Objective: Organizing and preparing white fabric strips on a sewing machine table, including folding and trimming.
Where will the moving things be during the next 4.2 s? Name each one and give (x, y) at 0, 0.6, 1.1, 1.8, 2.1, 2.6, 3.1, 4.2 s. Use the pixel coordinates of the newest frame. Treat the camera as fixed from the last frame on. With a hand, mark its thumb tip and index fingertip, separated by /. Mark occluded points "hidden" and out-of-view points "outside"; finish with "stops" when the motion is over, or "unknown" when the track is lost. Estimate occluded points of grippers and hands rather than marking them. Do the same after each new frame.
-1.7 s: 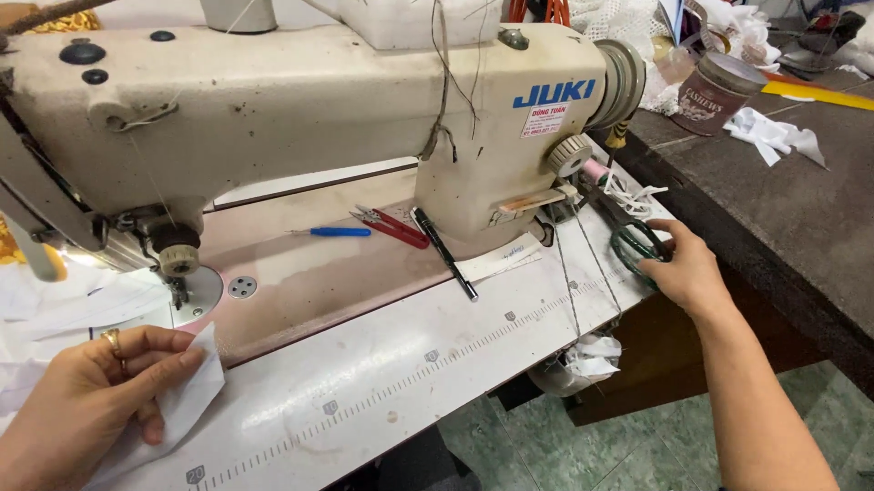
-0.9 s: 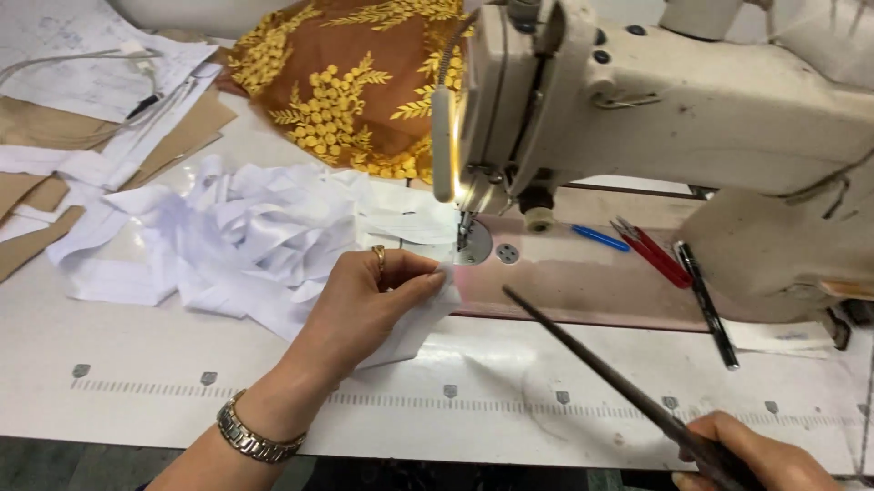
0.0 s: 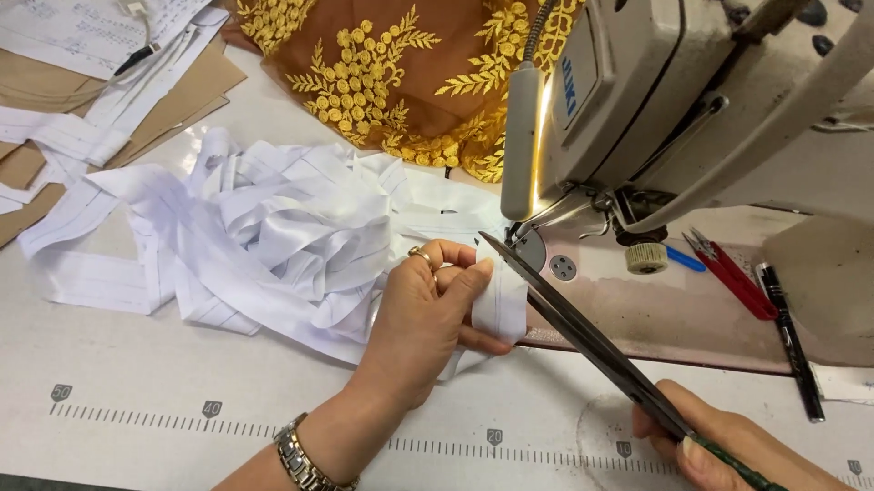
right hand: (660, 429)/(631, 446) (653, 430)/(630, 442) (651, 433)/(638, 451) (641, 426)/(644, 457) (645, 420)/(636, 447) (645, 427)/(645, 455) stops

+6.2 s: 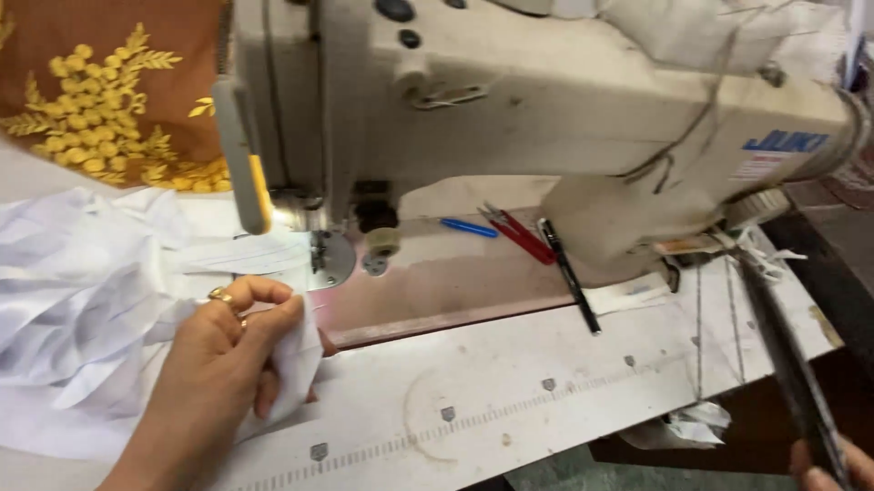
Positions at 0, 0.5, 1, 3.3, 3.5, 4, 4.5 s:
large green-handled scissors: (795, 375) (760, 297) hidden hidden hidden hidden hidden
long white fabric strip: (296, 361) (265, 377) (250, 394) (241, 414) stops
short white fabric strip: outside outside outside outside outside (344, 351) (397, 388)
left hand: (295, 300)/(290, 312) (296, 337)/(291, 355) (259, 375)/(269, 371) outside outside (139, 338)/(110, 331) (342, 377)/(323, 371)
right hand: (801, 461)/(791, 463) (752, 314)/(762, 295) (684, 326)/(681, 286) unknown

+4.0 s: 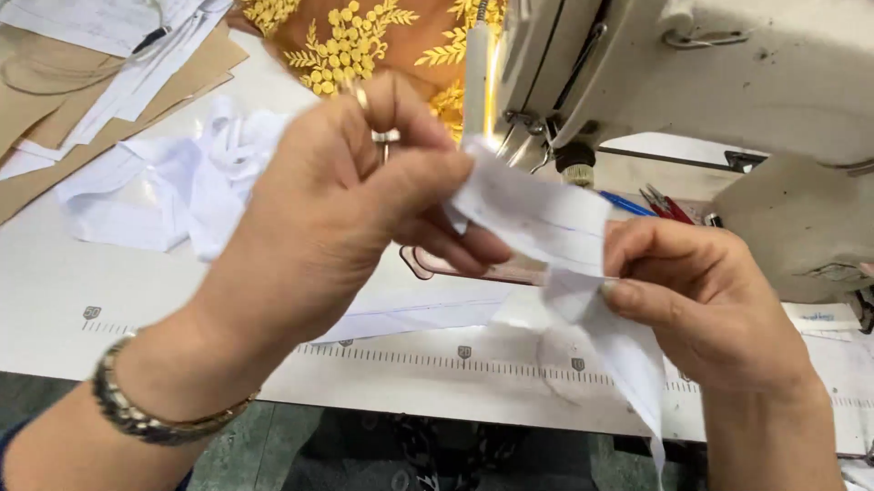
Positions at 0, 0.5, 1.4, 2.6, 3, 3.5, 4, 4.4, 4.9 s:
long white fabric strip: (403, 311) (403, 311) (307, 314) (458, 324) (469, 309) (478, 299) (419, 305) (457, 274) (453, 227)
short white fabric strip: (567, 245) (575, 313) (581, 311) (622, 285) (525, 272) (535, 259) (509, 245) (379, 318) hidden
left hand: (486, 169)/(460, 165) (526, 286)/(512, 276) (471, 287)/(467, 292) (489, 292)/(480, 277) (488, 270)/(481, 267) (507, 234)/(492, 223) (509, 205)/(507, 215) (426, 308)/(417, 297) (442, 203)/(433, 185)
right hand: (614, 296)/(588, 265) (566, 353)/(541, 298) (613, 300)/(615, 284) (519, 318)/(536, 334) (526, 276)/(539, 287) (530, 253)/(525, 235) (522, 259)/(532, 245) (533, 255)/(554, 243) (466, 211)/(480, 210)

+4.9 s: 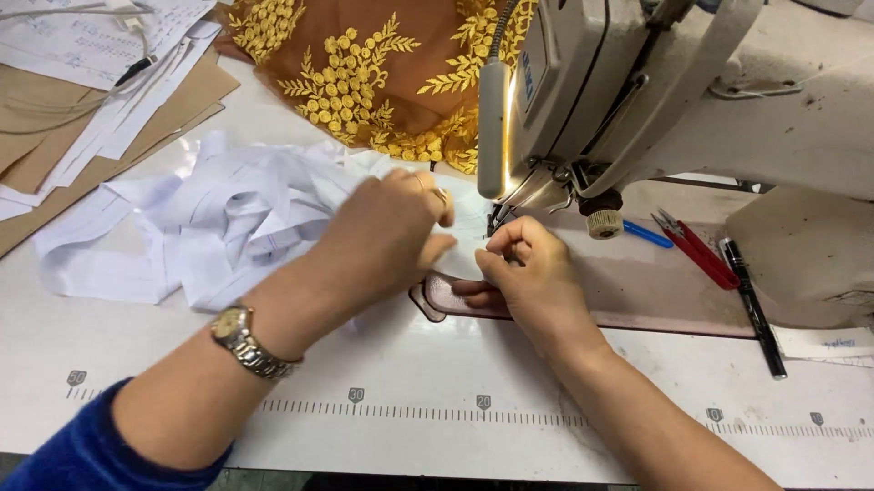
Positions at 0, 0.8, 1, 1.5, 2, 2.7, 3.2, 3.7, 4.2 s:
long white fabric strip: (457, 259) (467, 276) (481, 264) (490, 278) (485, 276) (480, 305) stops
left hand: (448, 241)/(438, 222) (462, 265)/(449, 255) (455, 267)/(453, 263) (479, 265)/(511, 259) (465, 267)/(484, 266) (502, 280)/(511, 272) (489, 280)/(498, 275) stops
right hand: (476, 252)/(490, 250) (540, 291)/(510, 291) (545, 297)/(513, 288) (522, 304)/(509, 290) (519, 305)/(507, 293) (518, 310)/(503, 299) stops

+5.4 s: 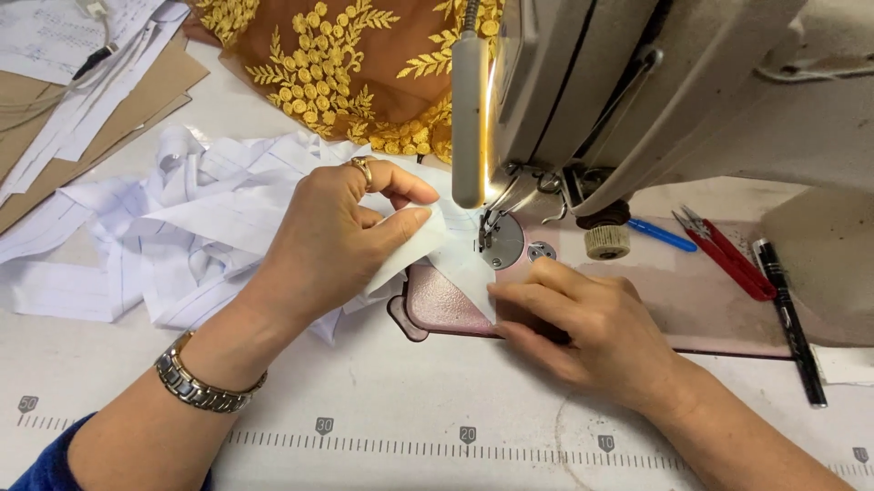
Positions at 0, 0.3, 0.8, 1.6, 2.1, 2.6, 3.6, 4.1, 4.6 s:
long white fabric strip: (407, 252) (413, 246) (436, 272) (447, 293) (457, 311) (468, 328) (481, 349) stops
short white fabric strip: (467, 270) (492, 295) (663, 343) outside outside outside outside hidden hidden
left hand: (419, 213)/(434, 213) (425, 210)/(436, 217) (446, 245)/(460, 251) (456, 277)/(462, 276) unknown
right hand: (501, 320)/(496, 300) (573, 322)/(577, 331) (831, 364)/(830, 369) outside outside outside outside (614, 439)/(588, 430) outside

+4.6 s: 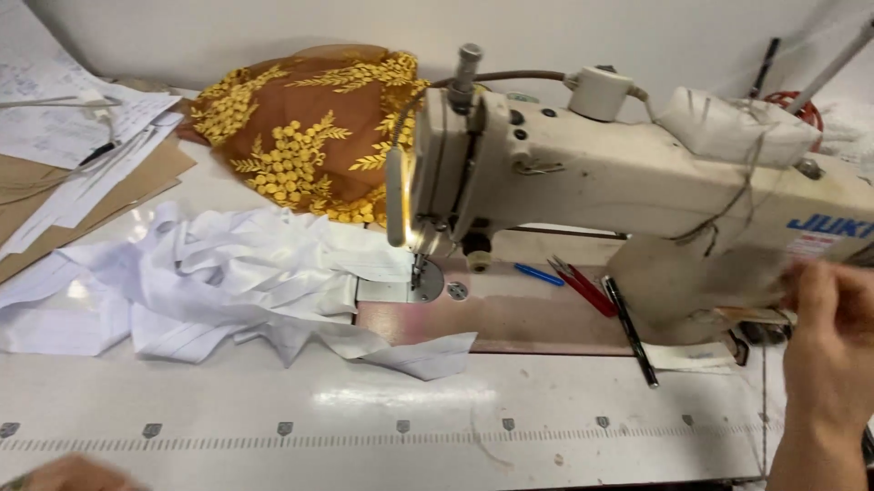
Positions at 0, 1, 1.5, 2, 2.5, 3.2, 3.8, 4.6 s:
long white fabric strip: (403, 355) (403, 355) (403, 355) (403, 355) (403, 355) (416, 350) (383, 365) (354, 401)
red thread snips: (584, 288) (584, 288) (584, 288) (584, 288) (584, 288) (584, 288) (584, 276) (406, 339)
right hand: (804, 269)/(794, 272) outside outside outside outside unknown

